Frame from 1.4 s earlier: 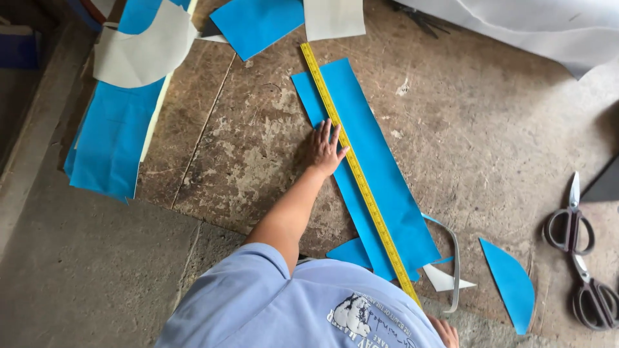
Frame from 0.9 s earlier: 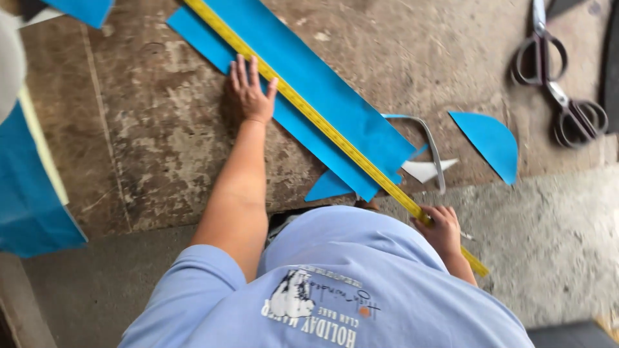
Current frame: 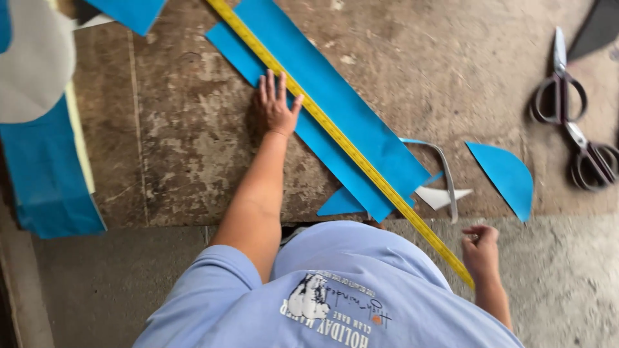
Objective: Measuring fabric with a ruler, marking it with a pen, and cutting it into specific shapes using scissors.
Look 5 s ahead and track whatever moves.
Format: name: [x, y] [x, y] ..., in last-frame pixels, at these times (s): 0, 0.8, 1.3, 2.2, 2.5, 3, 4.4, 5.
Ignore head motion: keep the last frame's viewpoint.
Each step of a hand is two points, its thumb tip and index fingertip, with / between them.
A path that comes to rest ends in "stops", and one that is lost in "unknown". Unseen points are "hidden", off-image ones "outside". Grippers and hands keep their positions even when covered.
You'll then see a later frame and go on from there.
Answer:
long yellow ruler: [346, 145] [338, 136] [332, 129] [338, 131] [345, 138] [417, 146] [423, 73] [423, 73]
dark pen with silver tip: hidden [384, 75] outside [361, 130] [424, 220] [452, 184] [459, 118] [369, 159]
long blue fabric rectangle: [324, 111] [324, 111] [324, 111] [324, 111] [324, 111] [320, 106] [316, 140] [323, 137]
left hand: [302, 94]/[284, 71] [299, 98]/[282, 74] [300, 98]/[281, 73] [303, 94]/[284, 71] [305, 92]/[287, 69] [366, 140]/[353, 109] [340, 227]/[355, 206] [151, 68]/[150, 60]
right hand: [464, 241]/[473, 227] [386, 64]/[372, 50] outside [333, 111]/[334, 120] [409, 198]/[403, 198] [439, 176]/[449, 172] [445, 121]/[447, 112] [357, 158]/[357, 149]

